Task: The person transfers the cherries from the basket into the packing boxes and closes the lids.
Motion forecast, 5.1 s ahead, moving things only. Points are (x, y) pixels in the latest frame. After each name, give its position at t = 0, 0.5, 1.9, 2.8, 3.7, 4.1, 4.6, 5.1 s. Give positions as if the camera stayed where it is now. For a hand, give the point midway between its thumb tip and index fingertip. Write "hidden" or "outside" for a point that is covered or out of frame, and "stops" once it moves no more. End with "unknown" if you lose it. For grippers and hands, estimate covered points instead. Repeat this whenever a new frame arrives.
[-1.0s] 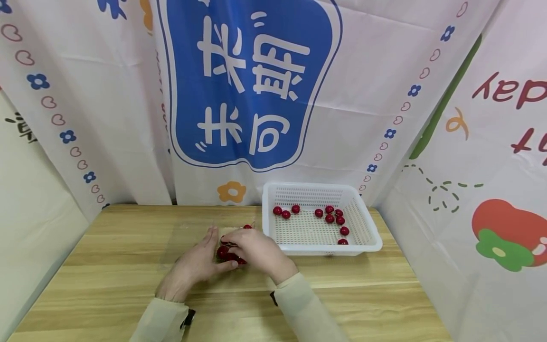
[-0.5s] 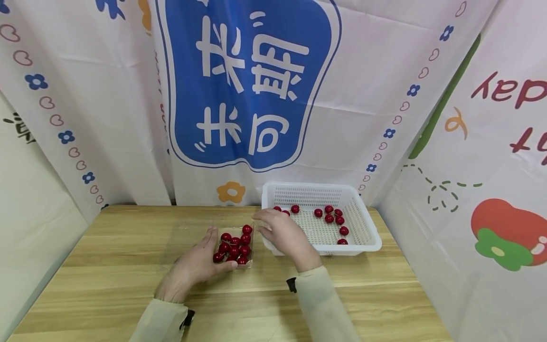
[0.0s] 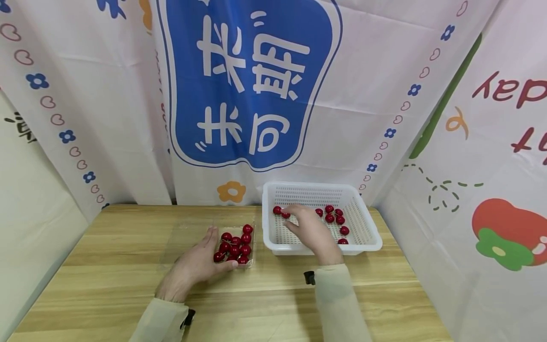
red cherry: hidden hidden hidden (304, 221) (275, 210) (257, 212) (241, 219) (232, 225)
right hand: (275, 218) (299, 225) (320, 245) (291, 229) (261, 212) (243, 214) (228, 220) (222, 227)

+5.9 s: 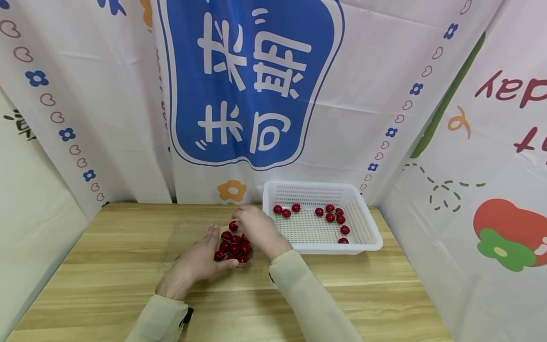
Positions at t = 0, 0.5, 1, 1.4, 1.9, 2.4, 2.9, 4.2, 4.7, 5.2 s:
red cherry: (343, 241) (343, 241) (343, 241) (343, 241) (343, 241) (343, 241) hidden (309, 224) (293, 219) (279, 212)
right hand: (227, 220) (247, 213) (273, 212) (290, 214) (308, 219) (323, 229) (332, 241) (297, 227) (280, 221) (268, 213)

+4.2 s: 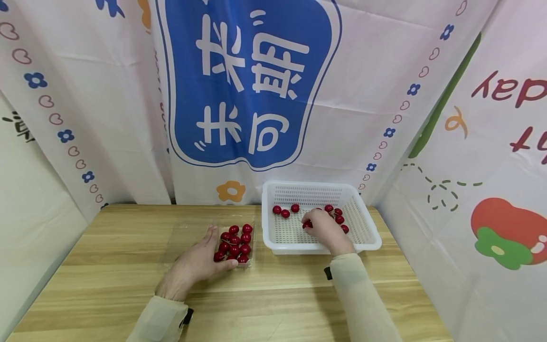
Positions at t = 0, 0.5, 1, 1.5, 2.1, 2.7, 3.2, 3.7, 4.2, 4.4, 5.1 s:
red cherry: (308, 224) (292, 220) (278, 212) (262, 214) (243, 222) (234, 224) (227, 226) stops
right hand: (296, 227) (280, 221) (267, 213) (251, 214) (233, 222) (230, 229) (239, 216) (266, 210) (286, 210) (292, 211) (316, 218)

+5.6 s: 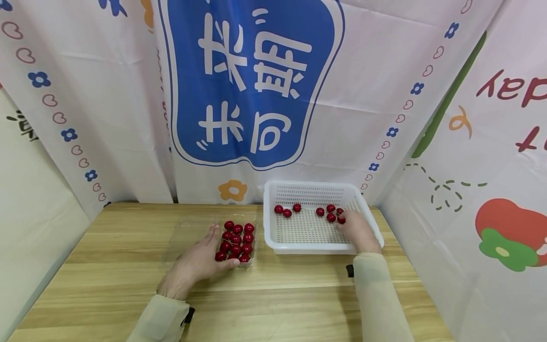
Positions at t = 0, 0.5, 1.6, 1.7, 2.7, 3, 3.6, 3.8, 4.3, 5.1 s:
red cherry: hidden (342, 229) (325, 223) (322, 222) (292, 216) (281, 216) (253, 219) (249, 222) (241, 235) (244, 239)
right hand: (329, 225) (333, 230) (314, 228) (310, 227) (279, 218) (269, 217) (242, 218) (239, 222) (232, 233) (237, 227)

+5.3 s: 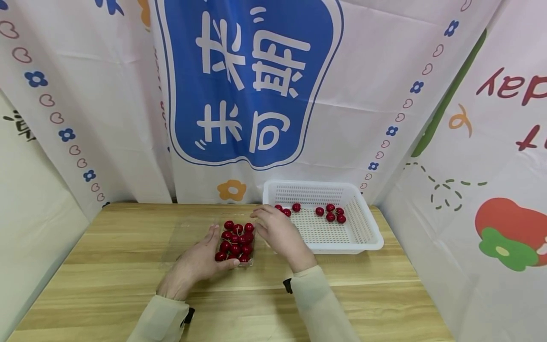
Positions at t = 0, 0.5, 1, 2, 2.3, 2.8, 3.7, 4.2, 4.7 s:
red cherry: (286, 213) (286, 213) (286, 213) (285, 215) (285, 217) (285, 225) (275, 212) (269, 206) (252, 214)
right hand: (244, 220) (265, 212) (274, 214) (274, 222) (274, 224) (279, 229) (265, 214) (258, 206) (242, 214)

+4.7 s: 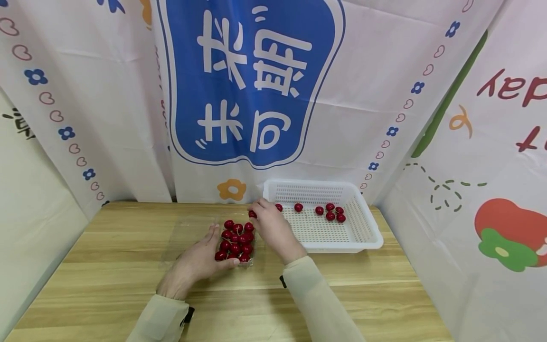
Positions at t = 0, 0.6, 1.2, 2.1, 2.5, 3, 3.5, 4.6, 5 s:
red cherry: (252, 214) (247, 221) (242, 228) stops
red cherry: (330, 216) (330, 216) (330, 216) (330, 216) (329, 216) (329, 216) (328, 217) (324, 215) (311, 213)
right hand: (242, 213) (230, 227) (235, 217) (273, 205) (292, 207) (311, 215) (318, 221) (313, 217) (301, 214)

